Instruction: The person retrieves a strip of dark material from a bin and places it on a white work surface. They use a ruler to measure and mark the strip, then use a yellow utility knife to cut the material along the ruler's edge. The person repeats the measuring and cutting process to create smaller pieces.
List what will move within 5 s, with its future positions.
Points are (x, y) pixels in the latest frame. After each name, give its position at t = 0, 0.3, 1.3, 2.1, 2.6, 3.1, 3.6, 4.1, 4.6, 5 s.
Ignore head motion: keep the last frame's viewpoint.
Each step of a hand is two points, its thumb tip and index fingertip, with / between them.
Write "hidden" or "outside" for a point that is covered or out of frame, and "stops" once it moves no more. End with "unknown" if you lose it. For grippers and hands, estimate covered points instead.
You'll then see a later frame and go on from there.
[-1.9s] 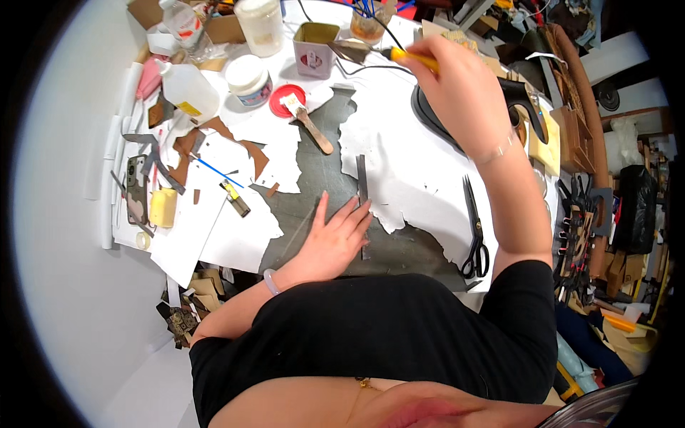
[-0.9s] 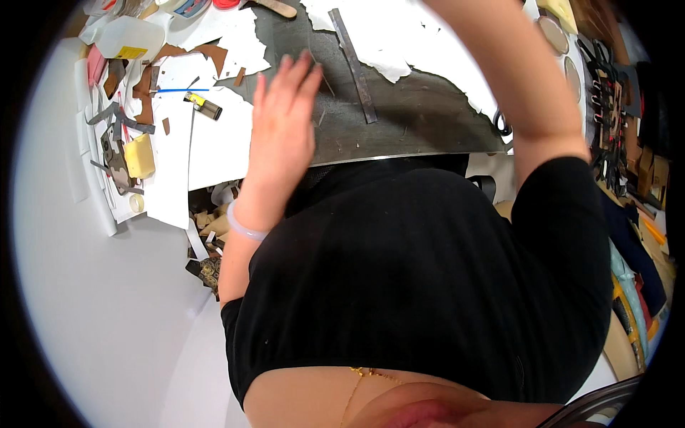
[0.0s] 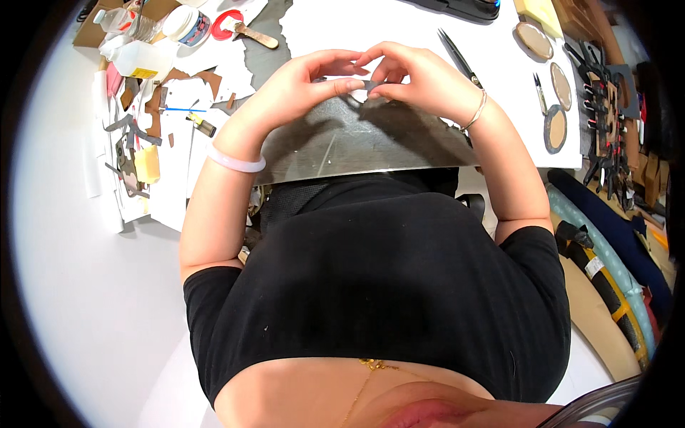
dark gray leather strip: (367, 85) (369, 81) (355, 70) (350, 69) (353, 69) (359, 72) (361, 68) (355, 71) stops
left hand: (352, 84)/(359, 60) (356, 87)/(365, 73) (323, 84)/(321, 69) (331, 74)/(328, 69) (338, 77)/(336, 70) (339, 77)/(335, 69) (341, 75)/(335, 71) (334, 80)/(327, 73) stops
right hand: (376, 91)/(364, 66) (394, 71)/(386, 54) (352, 69)/(355, 64) (356, 69)/(356, 62) (366, 72)/(367, 63) (376, 76)/(379, 68) (377, 71)/(380, 60) (364, 69)/(369, 62) stops

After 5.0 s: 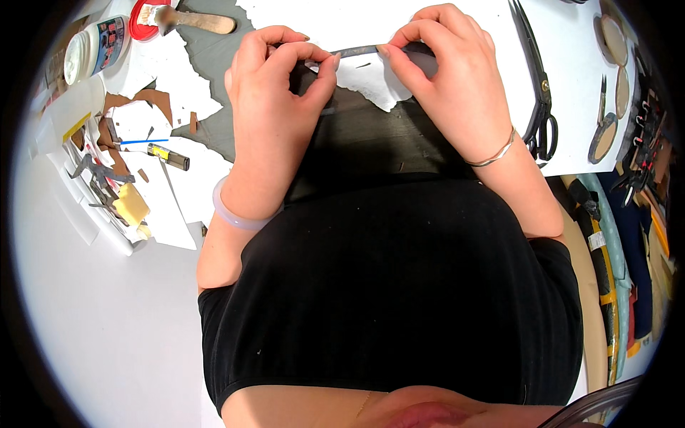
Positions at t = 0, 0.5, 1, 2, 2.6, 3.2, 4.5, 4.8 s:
dark gray leather strip: (371, 49) (372, 53) (371, 51) (373, 51) (387, 41) (385, 53) (381, 49) (380, 48)
left hand: (333, 65)/(320, 60) (333, 72)/(322, 62) (331, 68)/(319, 60) (323, 64)/(337, 40) (313, 62)/(370, 42) (338, 73)/(351, 57) (345, 66)/(337, 58) (343, 65)/(335, 58)
right hand: (396, 55)/(411, 49) (395, 65)/(403, 54) (390, 64)/(403, 56) (398, 58)/(411, 54) (399, 40)/(412, 35) (399, 63)/(407, 50) (402, 62)/(413, 52) (402, 61)/(413, 51)

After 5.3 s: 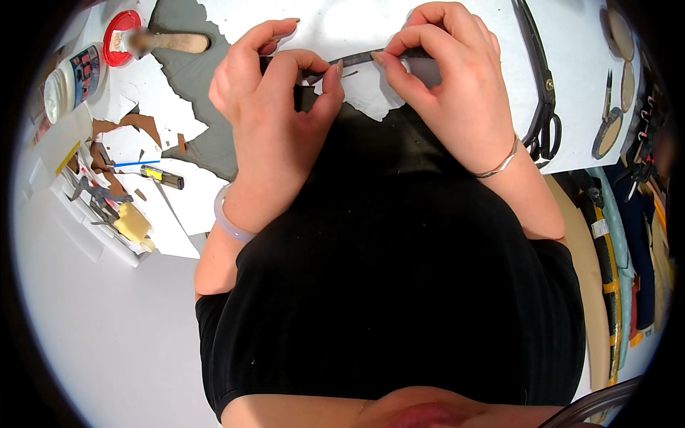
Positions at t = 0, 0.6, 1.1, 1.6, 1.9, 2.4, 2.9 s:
dark gray leather strip: (370, 56) (355, 25) (328, 11) (322, 14) (322, 16) (324, 27) (324, 27)
left hand: (329, 73)/(319, 64) (304, 78)/(344, 48) (310, 73)/(338, 36) (325, 66)/(346, 24) (310, 66)/(332, 25) (313, 81)/(320, 27) (314, 92)/(329, 29)
right hand: (397, 63)/(409, 55) (370, 32)/(376, 0) (362, 14)/outside (365, 68)/(341, 54) (367, 68)/(341, 57) (371, 78)/(337, 67) (371, 93)/(341, 74)

